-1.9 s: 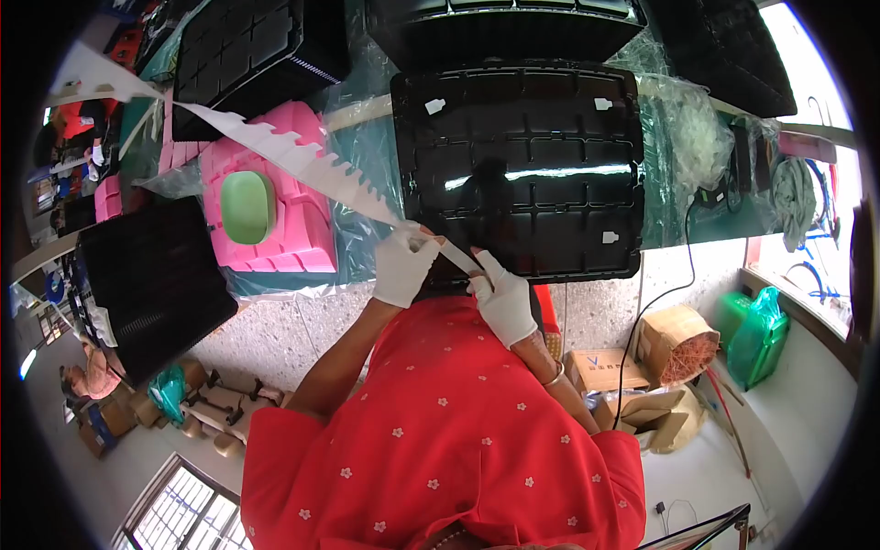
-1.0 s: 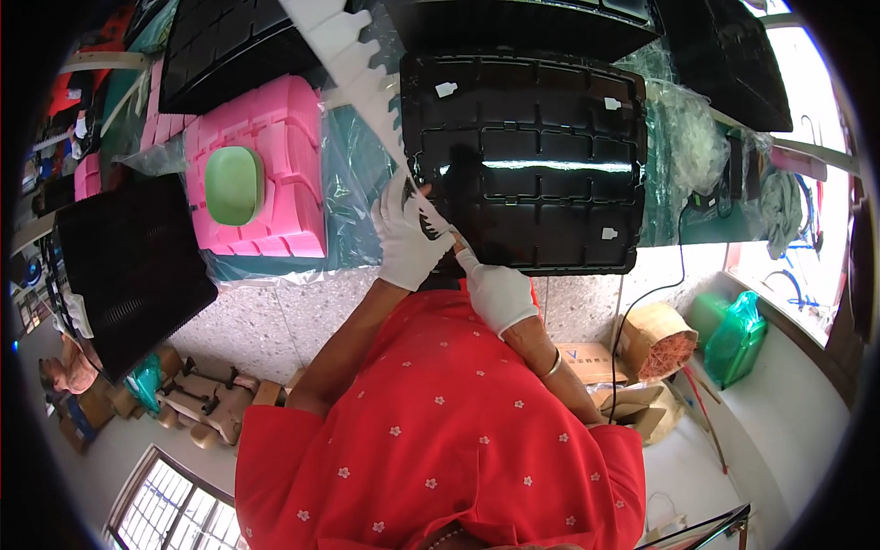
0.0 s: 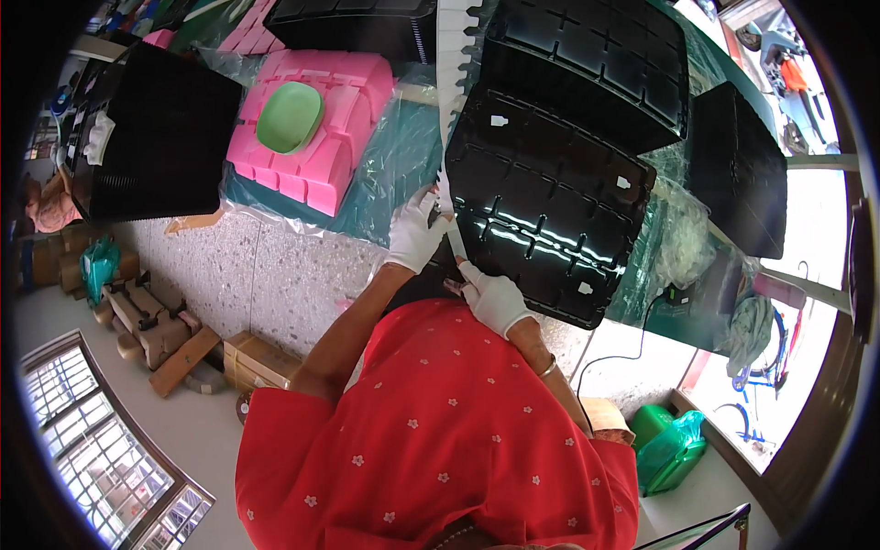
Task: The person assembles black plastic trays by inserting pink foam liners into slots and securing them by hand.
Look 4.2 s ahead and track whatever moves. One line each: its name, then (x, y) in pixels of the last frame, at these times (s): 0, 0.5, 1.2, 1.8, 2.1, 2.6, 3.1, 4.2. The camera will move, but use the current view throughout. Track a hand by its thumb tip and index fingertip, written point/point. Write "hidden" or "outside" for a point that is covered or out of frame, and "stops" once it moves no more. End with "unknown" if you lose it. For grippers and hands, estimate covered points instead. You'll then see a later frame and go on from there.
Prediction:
white serrated tape strip: (455, 89) (462, 95) (360, 103) (497, 35) (487, 16) stops
green plastic dish: (290, 117) (290, 117) (290, 117) (290, 117) (290, 117) (307, 122) (281, 119) (282, 109)
pink slotted foam liner: (327, 133) (327, 133) (327, 133) (327, 133) (327, 133) (333, 126) (306, 109) (529, 192)
left hand: (447, 218)/(436, 189) (457, 240)/(432, 189) (360, 191)/(372, 185) (404, 42)/(405, 25) (411, 88)/(406, 47) (293, 145)/(296, 154) (276, 148)/(286, 148) (461, 205)/(433, 177)
right hand: (466, 287)/(459, 259) (467, 292)/(459, 269) (451, 315)/(436, 299) (478, 282)/(477, 262) (459, 263)/(459, 245) (336, 143)/(348, 141) (357, 137)/(356, 134) (619, 277)/(609, 283)

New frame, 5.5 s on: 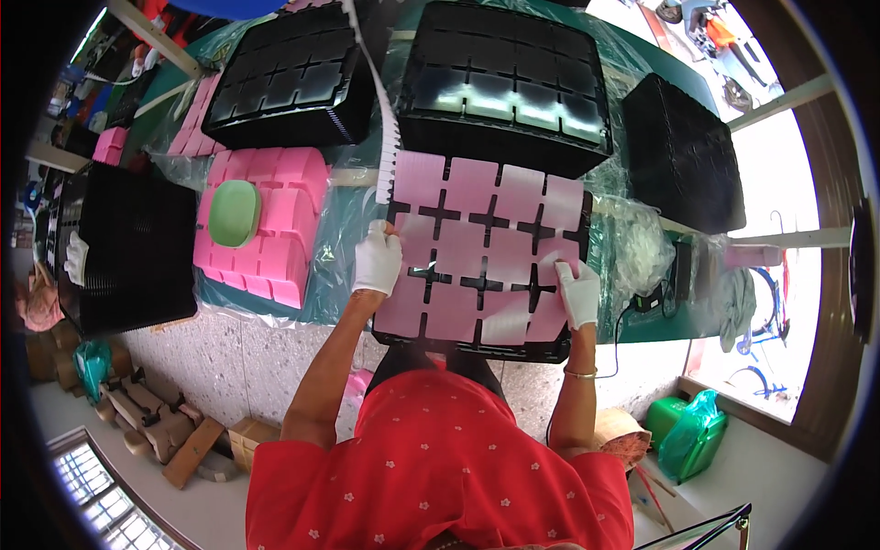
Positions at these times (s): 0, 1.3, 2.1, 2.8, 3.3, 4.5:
pink slotted foam liner: (481, 253) (351, 261) (350, 252) (350, 238) stops
left hand: (390, 234)/(390, 230) (269, 248)/(267, 245) (285, 241)/(273, 218) (504, 261)/(514, 246) (550, 219)/(553, 220) (544, 223)/(547, 221)
right hand: (558, 262)/(556, 262) (566, 221)/(569, 217) (571, 225)/(573, 218) (570, 230)/(569, 219) (574, 243)/(573, 236) (560, 231)/(560, 220)

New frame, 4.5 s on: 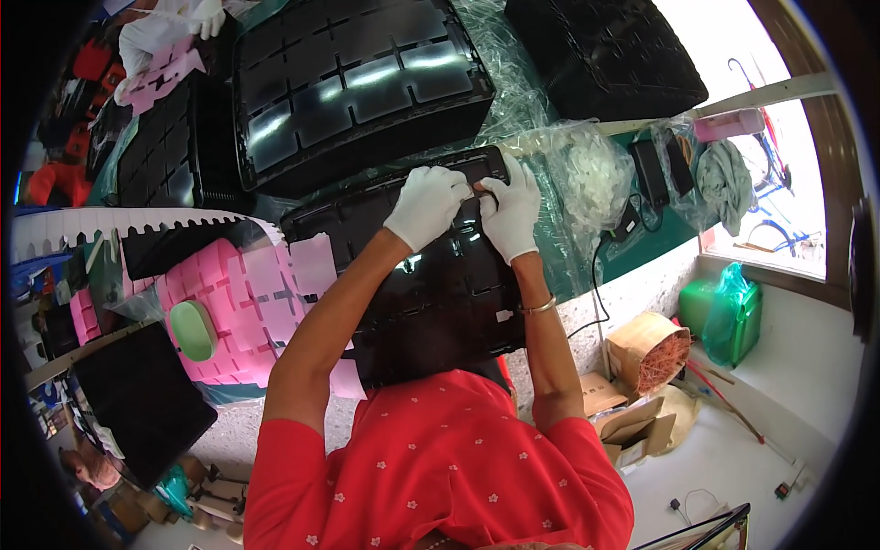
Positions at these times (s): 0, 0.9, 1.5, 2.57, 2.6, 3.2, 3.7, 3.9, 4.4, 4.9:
small white adhesive backing tab: (472, 188) (473, 186) (522, 182) hidden hidden hidden hidden hidden hidden hidden
small white adhesive backing tab: (503, 315) (503, 315) (503, 315) (511, 311) (511, 310) (508, 311) (505, 311) (507, 312) (554, 270) hidden
left hand: (459, 200)/(462, 197) (466, 226)/(462, 207) (453, 241)/(449, 214) (488, 340)/(497, 319) (488, 340)/(496, 320) (497, 316)/(499, 310) (487, 335)/(494, 317) (482, 350)/(483, 330) (470, 341)/(474, 329) (385, 301)/(381, 284)
right hand: (485, 196)/(479, 185) (475, 194)/(479, 182) (528, 185)/(529, 184) (522, 321)/(521, 306) (522, 321)/(522, 306) (519, 324)/(523, 311) (509, 316)/(513, 306) (509, 314)/(513, 306) (557, 274)/(564, 275) (563, 204)/(562, 191)

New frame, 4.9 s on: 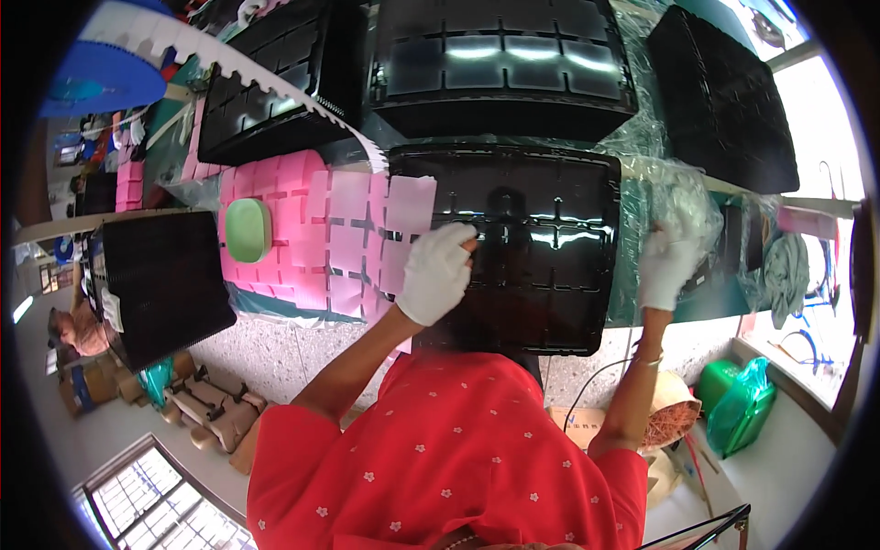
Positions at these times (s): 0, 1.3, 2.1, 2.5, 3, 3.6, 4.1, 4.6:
pink slotted foam liner: (364, 245) (367, 259) (359, 266) (370, 262) (360, 269) (353, 253) (410, 238) (420, 239)
small white adhesive backing tab: hidden (433, 180) (432, 184) (588, 171) hidden hidden hidden hidden
left hand: (467, 263)/(470, 245) (402, 218)/(407, 212) (413, 231)/(420, 222) (413, 219)/(415, 214) (406, 209)/(411, 197) (394, 187)/(400, 163) (355, 237)/(337, 223) (357, 218)/(353, 214)
right hand: (656, 234)/(659, 221) (443, 181)/(446, 176) (440, 183)/(443, 178) (595, 179)/(598, 179) (711, 209)/(718, 205) (422, 236)/(420, 224) (486, 236)/(481, 231) (489, 236)/(486, 230)

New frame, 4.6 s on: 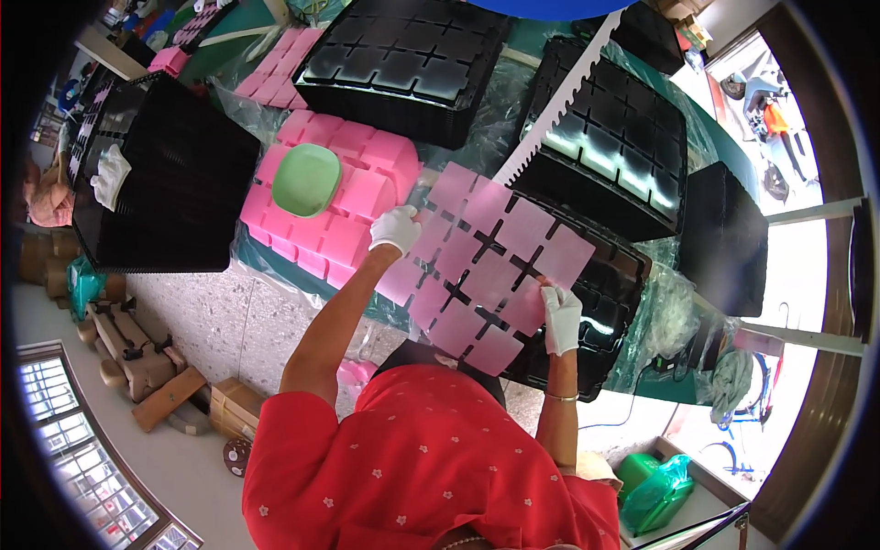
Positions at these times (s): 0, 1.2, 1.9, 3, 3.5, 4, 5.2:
pink slotted foam liner: (484, 267) (546, 300) stops
left hand: (417, 223)/(410, 217) (474, 267)/(467, 265) (478, 266)/(468, 266) (480, 265)/(472, 261) (479, 264)/(470, 262) (482, 263)/(474, 259) (474, 263)/(467, 262)
right hand: (544, 286)/(539, 280) (613, 306)/(617, 305) (616, 304)/(625, 299) (616, 303)/(624, 299) (617, 303)/(625, 298) (619, 304)/(626, 300) (622, 303)/(637, 297)

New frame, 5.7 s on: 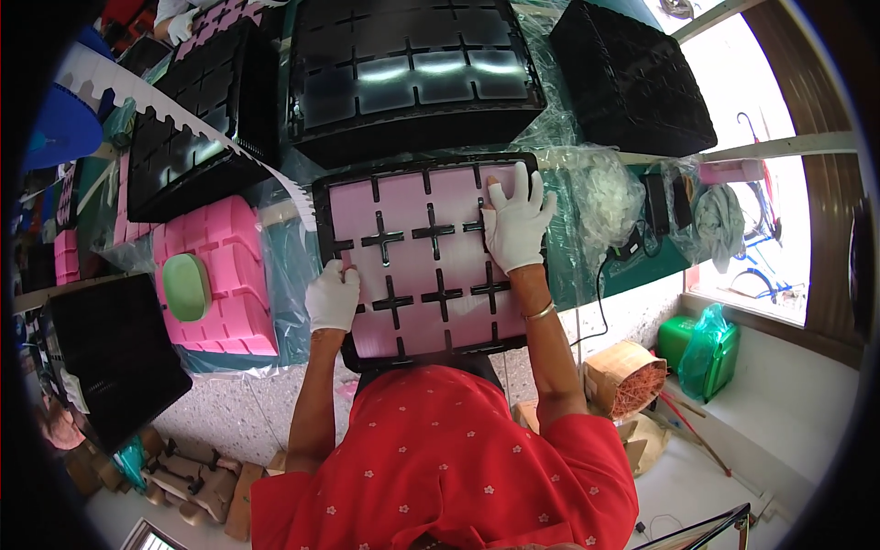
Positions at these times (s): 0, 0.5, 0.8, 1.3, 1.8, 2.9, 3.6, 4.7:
left hand: (349, 268)/(345, 269) (350, 268)/(344, 269) (354, 269)/(345, 268) (315, 313)/(303, 295) (393, 335)/(380, 310) (377, 366)/(374, 357) (383, 364)/(380, 352) (397, 321)/(364, 276)
right hand: (487, 208)/(496, 183) (545, 210)/(557, 194) (568, 253)/(576, 235) (542, 290)/(545, 269) (537, 305)/(534, 288) (537, 315)/(541, 300) (519, 342)/(530, 316) (492, 284)/(511, 246)

